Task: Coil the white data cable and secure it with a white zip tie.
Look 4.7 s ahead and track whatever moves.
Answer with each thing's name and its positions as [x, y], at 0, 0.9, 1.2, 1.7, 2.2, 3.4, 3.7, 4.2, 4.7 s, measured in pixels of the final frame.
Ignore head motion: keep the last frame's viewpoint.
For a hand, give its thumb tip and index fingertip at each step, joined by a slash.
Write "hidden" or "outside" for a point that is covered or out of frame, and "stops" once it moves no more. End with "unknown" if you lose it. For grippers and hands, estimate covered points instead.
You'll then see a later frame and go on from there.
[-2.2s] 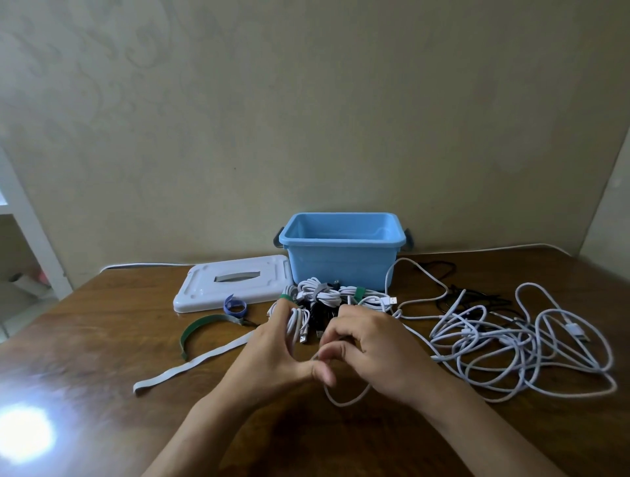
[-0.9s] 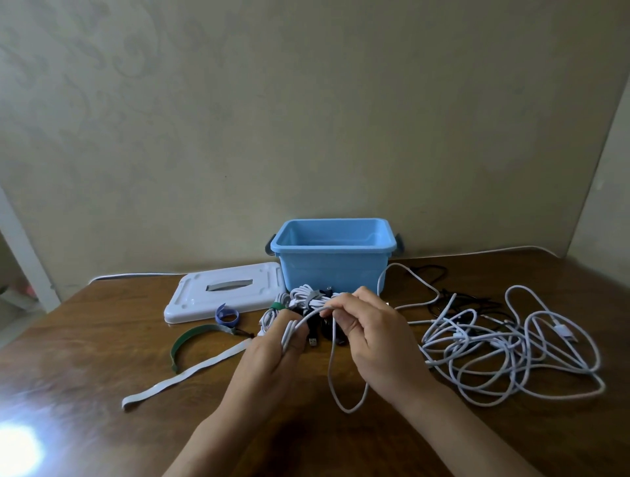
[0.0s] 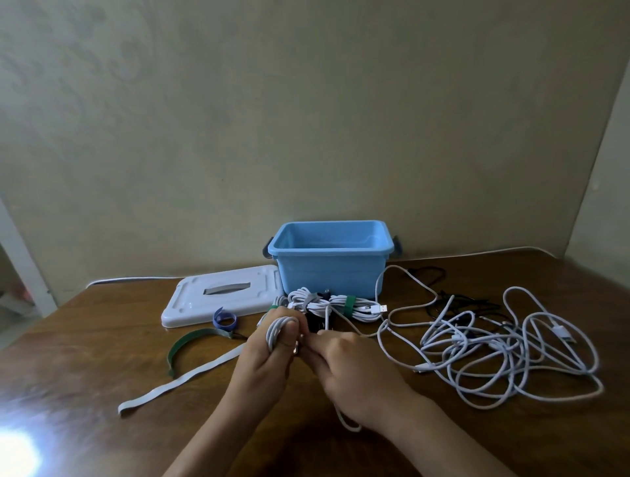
white data cable: [279, 331] [214, 309] [244, 318] [285, 345] [281, 335] [248, 321] [272, 329] [230, 317] [241, 315]
left hand: [294, 315]/[309, 332] [227, 288]/[236, 313] [258, 302]/[262, 323] [338, 382]/[302, 343] [302, 334]/[297, 344] [266, 305]/[275, 328] [291, 312]/[293, 334] [249, 295]/[256, 311] [257, 300]/[264, 315]
right hand: [297, 346]/[293, 347] [313, 354]/[310, 352] [290, 369]/[289, 366] [299, 340]/[303, 339] [319, 313]/[329, 336] [305, 338]/[305, 348] [284, 373]/[281, 369] [285, 375]/[273, 382] [295, 377]/[292, 377]

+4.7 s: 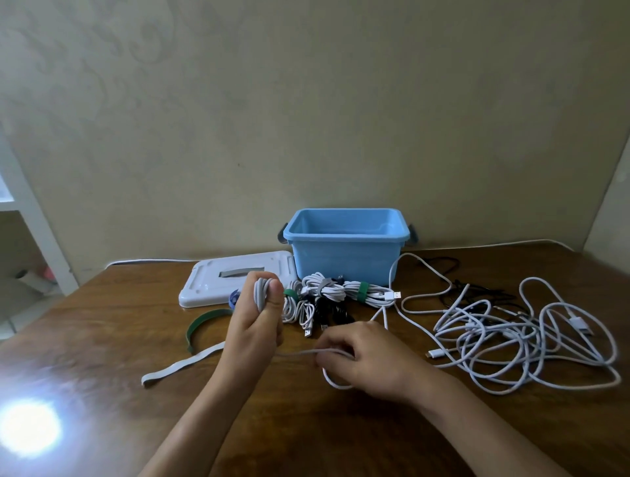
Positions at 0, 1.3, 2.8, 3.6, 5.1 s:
white data cable: [261, 294] [310, 318] [258, 298] [299, 325] [292, 318]
left hand: [278, 280]/[283, 295] [339, 314]/[344, 303] [282, 287]/[277, 297] [346, 358]/[317, 319] [319, 309]/[319, 318]
right hand: [312, 355]/[309, 356] [335, 298]/[335, 317] [317, 364]/[314, 361] [320, 323]/[320, 328] [309, 326]/[322, 365]

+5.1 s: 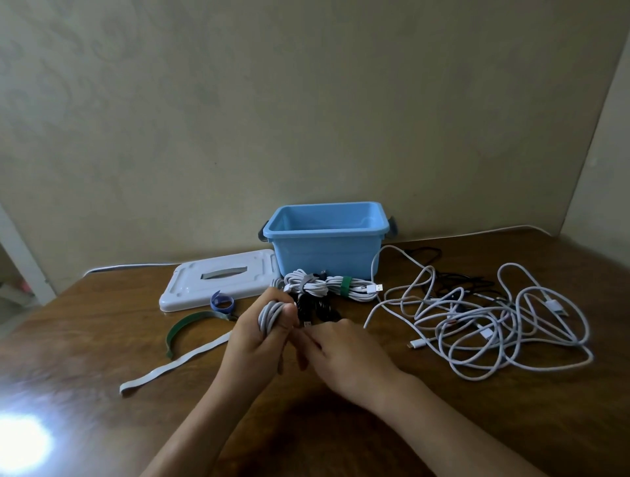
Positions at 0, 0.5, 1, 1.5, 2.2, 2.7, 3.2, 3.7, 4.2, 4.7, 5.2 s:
white data cable: [269, 317] [246, 307] [266, 314] [285, 329] [288, 329] [249, 311] [250, 308] [276, 322] [280, 323] [278, 323] [249, 314]
left hand: [295, 306]/[297, 316] [268, 289]/[274, 305] [294, 311]/[280, 313] [304, 337]/[298, 322] [314, 330]/[320, 306] [275, 297]/[275, 307] [273, 295]/[271, 303] [316, 330]/[295, 314] [305, 324]/[306, 316] [306, 320]/[315, 306] [288, 307]/[291, 302]
right hand: [286, 324]/[303, 363] [289, 357]/[298, 370] [298, 343]/[292, 337] [300, 326]/[307, 321] [320, 292]/[325, 314] [315, 320]/[317, 338] [299, 361]/[301, 360] [293, 348]/[301, 348] [309, 314]/[313, 316] [317, 309]/[325, 309] [320, 349]/[325, 347]

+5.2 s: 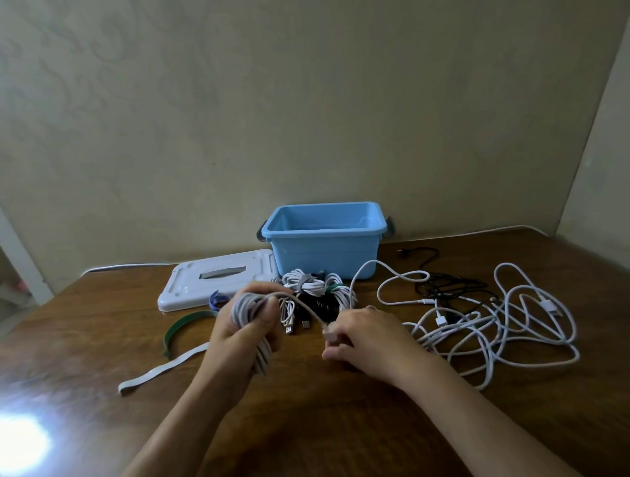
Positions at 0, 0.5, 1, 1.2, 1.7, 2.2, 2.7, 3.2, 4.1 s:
white data cable: [248, 313] [256, 315] [274, 318] [286, 324] [303, 331] [303, 340] [315, 334] [147, 345] [131, 351]
white strap tie: [181, 359] [181, 359] [181, 359] [181, 359] [181, 359] [181, 359] [181, 359] [181, 359] [221, 342]
left hand: [286, 306]/[290, 302] [287, 306]/[293, 291] [300, 313]/[311, 304] [309, 321]/[317, 294] [318, 345]/[316, 287] [312, 345]/[308, 308] [311, 325]/[305, 315] [156, 349]/[140, 372] [162, 344]/[145, 368]
right hand: [318, 347]/[323, 346] [311, 310]/[302, 304] [295, 322]/[294, 317] [302, 323]/[293, 319] [283, 323]/[310, 332] [289, 308]/[322, 338] [304, 298]/[310, 336] [251, 329]/[243, 323] [239, 337]/[238, 339]

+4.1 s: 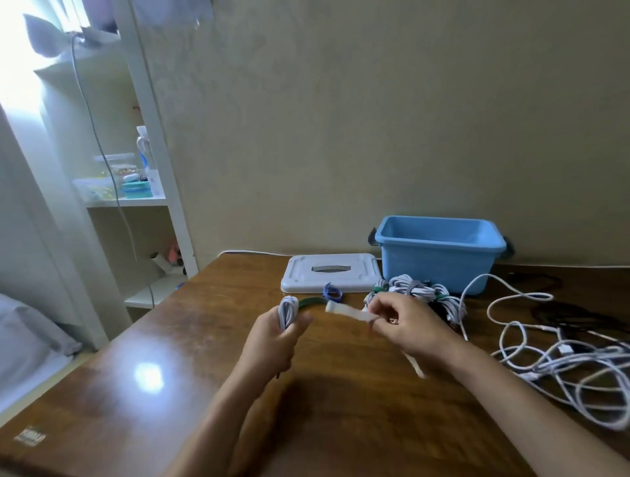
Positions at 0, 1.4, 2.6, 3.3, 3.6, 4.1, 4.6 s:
white data cable: [287, 314] [430, 308] [444, 322] [451, 336] [452, 336] [453, 351] [454, 356]
white strap tie: [369, 318] [437, 308] [450, 317] [462, 306] [455, 328] [465, 305] [461, 306]
left hand: [308, 313]/[296, 329] [429, 294]/[438, 323] [442, 301]/[437, 315] [447, 313]/[454, 325] [449, 317]/[444, 321] [459, 335]/[447, 341] [464, 337]/[466, 353]
right hand: [367, 321]/[367, 322] [439, 308]/[437, 320] [459, 304]/[442, 307] [449, 313]/[441, 305] [453, 312]/[446, 306] [451, 313]/[451, 270] [449, 317]/[445, 278]

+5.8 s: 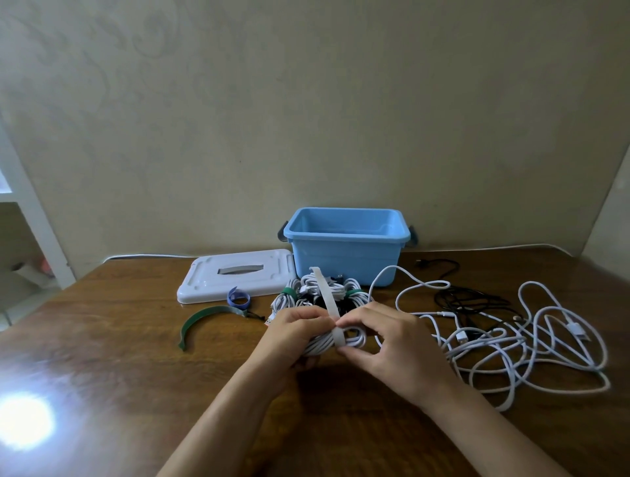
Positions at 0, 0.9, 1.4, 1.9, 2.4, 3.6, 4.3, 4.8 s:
white data cable: [333, 339] [346, 331] [351, 330] [351, 327] [351, 327] [349, 322] [348, 319] [342, 330]
white strap tie: [331, 306] [335, 298] [341, 299] [345, 302] [347, 312] [336, 315] [348, 312] [352, 325]
left hand: [335, 322]/[341, 333] [339, 313]/[342, 317] [343, 317]/[345, 318] [345, 321]/[348, 322] [349, 321]/[356, 327] [349, 330]/[342, 337] [362, 324]/[357, 335] [363, 327]/[358, 324]
right hand: [337, 349]/[335, 326] [337, 342]/[340, 317] [337, 336]/[348, 318] [338, 336]/[352, 315] [350, 318]/[354, 319] [342, 331]/[338, 296] [355, 315]/[348, 310] [359, 307]/[357, 324]

